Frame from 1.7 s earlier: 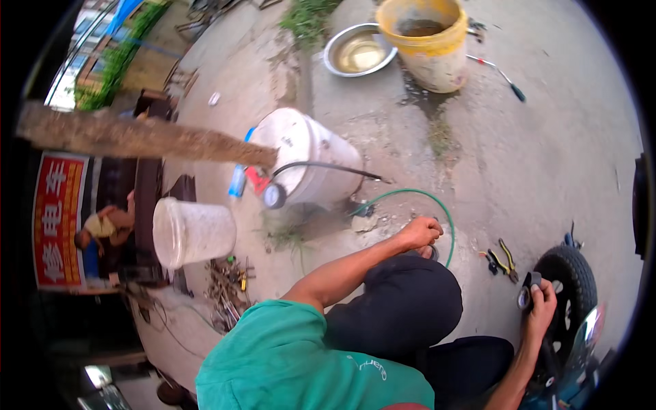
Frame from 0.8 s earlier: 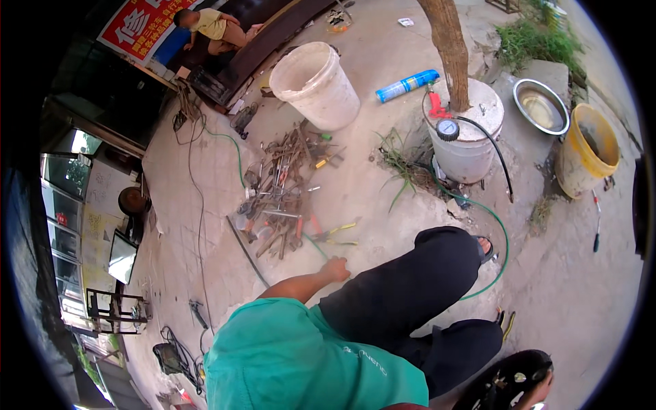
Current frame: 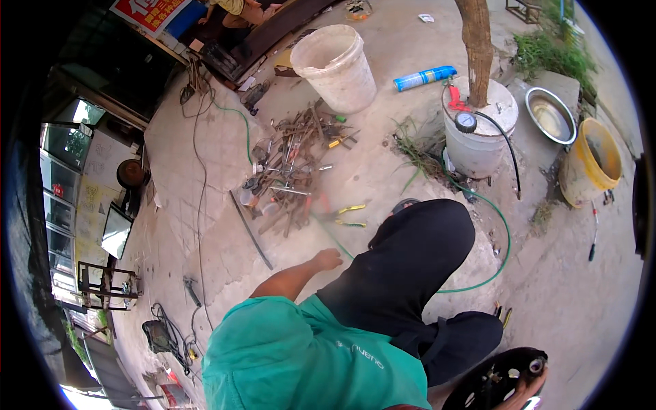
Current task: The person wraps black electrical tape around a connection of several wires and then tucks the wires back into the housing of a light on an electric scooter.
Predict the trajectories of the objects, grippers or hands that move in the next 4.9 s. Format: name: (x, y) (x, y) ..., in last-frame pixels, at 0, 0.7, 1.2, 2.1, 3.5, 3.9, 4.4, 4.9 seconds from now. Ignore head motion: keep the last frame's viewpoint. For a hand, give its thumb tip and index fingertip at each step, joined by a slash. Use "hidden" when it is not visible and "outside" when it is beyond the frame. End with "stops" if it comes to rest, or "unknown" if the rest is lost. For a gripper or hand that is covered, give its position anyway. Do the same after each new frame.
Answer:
black electrical tape roll with a loose end: (536, 366) (522, 369) (519, 358) (531, 343) (527, 308) (501, 280) (491, 276) (486, 275)
left hand: (342, 262)/(338, 259) (334, 253)/(331, 250) (342, 252)/(337, 238) (341, 258)/(338, 246) (271, 209)/(269, 205) stops
right hand: (546, 365)/(544, 359) (531, 357)/(527, 353) (531, 347)/(526, 344) (539, 331)/(532, 329) (535, 299)/(532, 300) (508, 272)/(508, 275) (498, 270)/(497, 271) (493, 268)/(492, 268)

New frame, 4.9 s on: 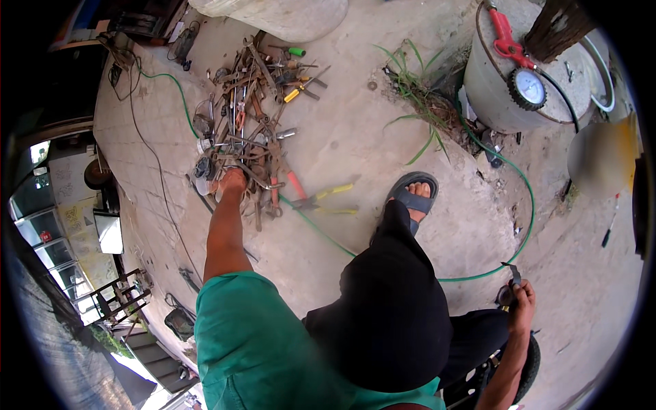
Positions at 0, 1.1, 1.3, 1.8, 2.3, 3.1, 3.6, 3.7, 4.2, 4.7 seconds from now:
black electrical tape roll with a loose end: (507, 293) (507, 293) (512, 294) (514, 292) (522, 308) (516, 290) (524, 288) (529, 285) (537, 297) (536, 297)
yellow-handled cutting pliers: (318, 202) (318, 202) (318, 202) hidden hidden hidden hidden hidden hidden (522, 246)
left hand: (240, 178)/(240, 176) (230, 180)/(224, 179) (220, 174)/(213, 169) (465, 211)/(459, 206) (438, 182)/(435, 173) (304, 180)/(307, 185) (299, 168)/(306, 173) (309, 152)/(318, 156) (392, 169)/(394, 167) (498, 237)/(496, 232)
right hand: (517, 286)/(515, 287) (518, 287)/(515, 287) (518, 284)/(516, 283) (521, 286)/(519, 286) (527, 303)/(525, 300) (518, 290)/(515, 283) (528, 288)/(523, 283) (534, 286)/(529, 280) (545, 297)/(542, 288) (546, 296)/(542, 288)

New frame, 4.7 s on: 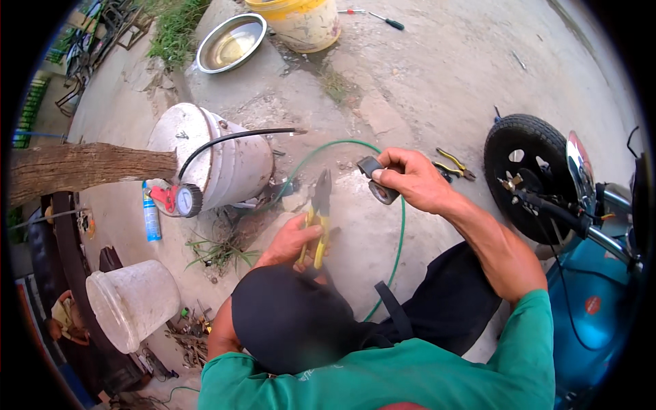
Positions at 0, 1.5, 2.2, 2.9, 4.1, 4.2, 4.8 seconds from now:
black electrical tape roll with a loose end: (382, 188) (397, 203) (397, 249) (441, 319) (346, 213) (342, 213) hidden
yellow-handled cutting pliers: (319, 212) (358, 196) (357, 234) (329, 295) hidden hidden hidden
left hand: (319, 229)/(322, 225) (350, 224)/(347, 209) (346, 256)/(352, 248) (313, 300)/(325, 286) (344, 236)/(351, 211) (348, 233)/(354, 210) (230, 284)/(224, 280)
right hand: (379, 174)/(376, 176) (382, 189)/(391, 197) (376, 229)/(380, 245) (424, 310)/(431, 325) (344, 215)/(338, 200) (348, 213)/(342, 197) (359, 215)/(364, 215)

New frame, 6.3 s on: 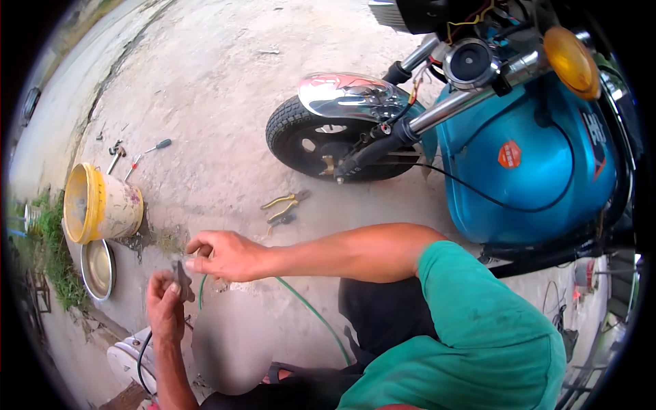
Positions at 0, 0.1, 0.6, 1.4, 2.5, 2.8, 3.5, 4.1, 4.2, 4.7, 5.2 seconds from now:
dusty black electrical tape roll: (181, 281) (206, 257) (251, 190) (292, 181) (317, 175) (315, 170) (313, 172) (310, 171) (308, 171) (304, 173) (312, 156)
left hand: (181, 290)/(179, 282) (203, 259)/(200, 249) (250, 195)/(248, 190) (282, 180)/(284, 173) (310, 165)/(317, 157) (309, 168)/(315, 161) (315, 175)/(317, 180) (300, 159)/(310, 148) (300, 159)/(308, 153) (305, 161)/(315, 154) (289, 168)/(294, 154)
right hand: (194, 266)/(198, 255) (210, 234)/(206, 229) (263, 186)/(259, 171) (288, 194)/(299, 188) (318, 201)/(319, 177) (316, 189)/(322, 181) (315, 185)/(322, 181) (318, 195)/(322, 188) (316, 199)/(319, 190) (311, 202)/(314, 189) (313, 191)/(323, 176)

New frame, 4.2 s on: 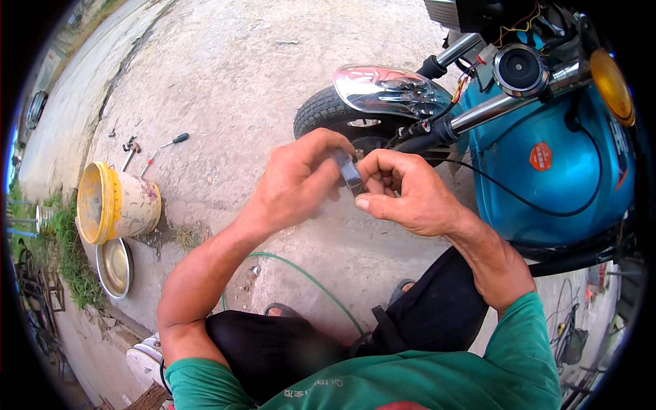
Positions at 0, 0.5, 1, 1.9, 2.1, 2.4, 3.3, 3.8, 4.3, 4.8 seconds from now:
dusty black electrical tape roll: (350, 171) (346, 174) (357, 156) (365, 152) (364, 151) (362, 151) (351, 163) (349, 185) (352, 154) (358, 153)
left hand: (338, 158)/(345, 151) (344, 160)/(353, 152) (331, 169)/(337, 154) (340, 185)/(347, 170) (337, 183)/(349, 166) (340, 185)/(353, 174) (333, 177)/(335, 167) (325, 176)/(333, 160) (342, 168)/(343, 168) (341, 168)/(338, 154)
right hand: (360, 201)/(361, 190) (354, 205)/(356, 190) (357, 194)/(366, 177) (358, 193)/(366, 174) (358, 193)/(366, 172) (361, 194)/(368, 174) (363, 196)/(367, 181) (365, 204)/(367, 193) (373, 159)/(373, 144) (362, 169)/(362, 161)

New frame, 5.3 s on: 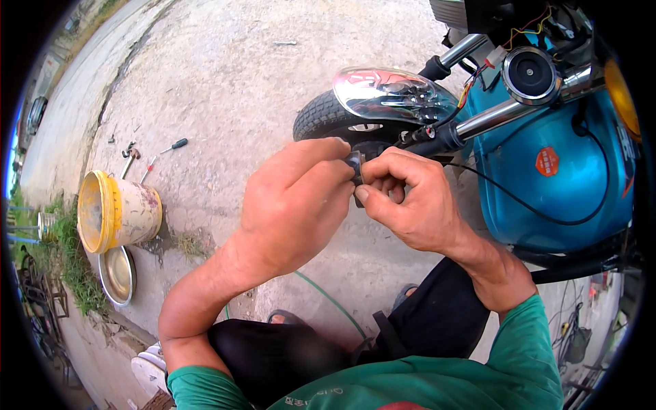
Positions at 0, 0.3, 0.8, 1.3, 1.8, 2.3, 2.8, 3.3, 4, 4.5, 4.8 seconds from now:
dusty black electrical tape roll: (356, 171) (356, 179) (351, 187) (353, 190) (354, 195) (356, 185) (361, 178) (358, 177) (358, 175) (352, 175) (352, 175)
left hand: (339, 181)/(346, 169) (337, 187)/(339, 179) (330, 189)/(333, 181) (333, 194)/(340, 184) (338, 191)/(338, 187) (331, 185)/(336, 169) (340, 189)/(346, 175) (339, 188)/(347, 181) (340, 187)/(342, 179) (335, 191)/(337, 180) (334, 189)/(337, 178)
right hand: (364, 193)/(365, 178) (363, 201)/(366, 189) (362, 203)/(364, 193) (362, 209)/(367, 198) (363, 208)/(367, 199) (363, 197)/(360, 183) (365, 199)/(364, 180) (362, 202)/(360, 184) (361, 200)/(358, 182) (359, 199)/(354, 182) (358, 199)/(353, 181)

